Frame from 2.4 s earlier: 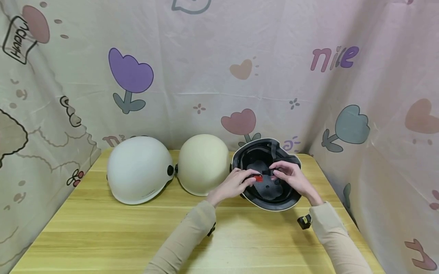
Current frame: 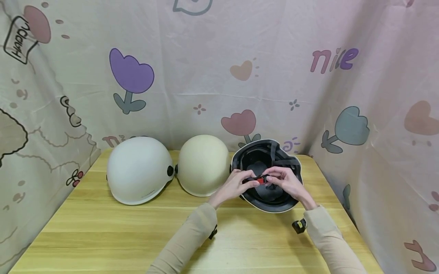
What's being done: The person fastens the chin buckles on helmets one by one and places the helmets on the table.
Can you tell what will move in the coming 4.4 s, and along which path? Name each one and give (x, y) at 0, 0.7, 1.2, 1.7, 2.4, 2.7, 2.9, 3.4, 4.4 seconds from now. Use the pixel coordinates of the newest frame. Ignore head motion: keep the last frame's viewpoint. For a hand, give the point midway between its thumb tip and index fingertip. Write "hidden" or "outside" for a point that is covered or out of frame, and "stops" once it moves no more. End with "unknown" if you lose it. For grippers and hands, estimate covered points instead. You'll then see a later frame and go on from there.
white helmet with red chin buckle: (267, 176) (271, 177) (274, 177) stops
left hand: (253, 186) (256, 182) (253, 176) (249, 173) (246, 174) (243, 174) (241, 173) (237, 172) (237, 174)
right hand: (262, 178) (264, 178) (267, 177) (267, 177) (264, 178) (261, 179) (258, 179) (253, 177) (248, 175)

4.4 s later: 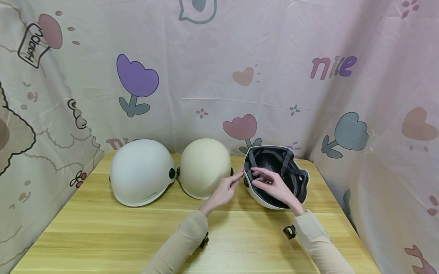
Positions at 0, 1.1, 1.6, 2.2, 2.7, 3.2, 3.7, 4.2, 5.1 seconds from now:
white helmet with red chin buckle: (275, 177) (275, 176) (271, 176) (260, 173) (256, 173) (254, 173) (256, 173) (259, 173) (261, 172)
left hand: (238, 177) (241, 176) (242, 173) (243, 165) (241, 162) (240, 159) stops
right hand: (249, 177) (249, 175) (251, 170) (254, 165) (259, 159) (262, 155) (270, 153) (278, 152) (282, 152)

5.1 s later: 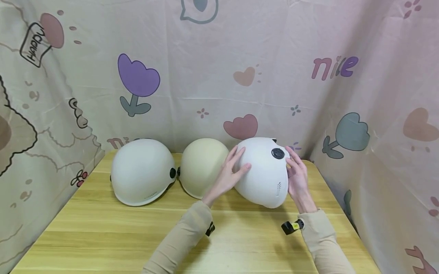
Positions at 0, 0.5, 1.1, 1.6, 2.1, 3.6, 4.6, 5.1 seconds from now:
white helmet with red chin buckle: (262, 172) (265, 173) (266, 174) (263, 175) (266, 175) (268, 179) (270, 183) (269, 186)
right hand: (283, 152) (286, 154) (283, 154) (287, 157) (293, 163) (282, 166) (285, 170) (286, 175)

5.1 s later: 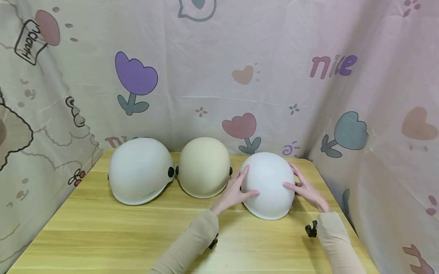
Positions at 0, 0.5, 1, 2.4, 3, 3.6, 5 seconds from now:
white helmet with red chin buckle: (268, 185) (268, 185) (268, 185) (268, 179) (268, 177) (268, 175) (266, 171)

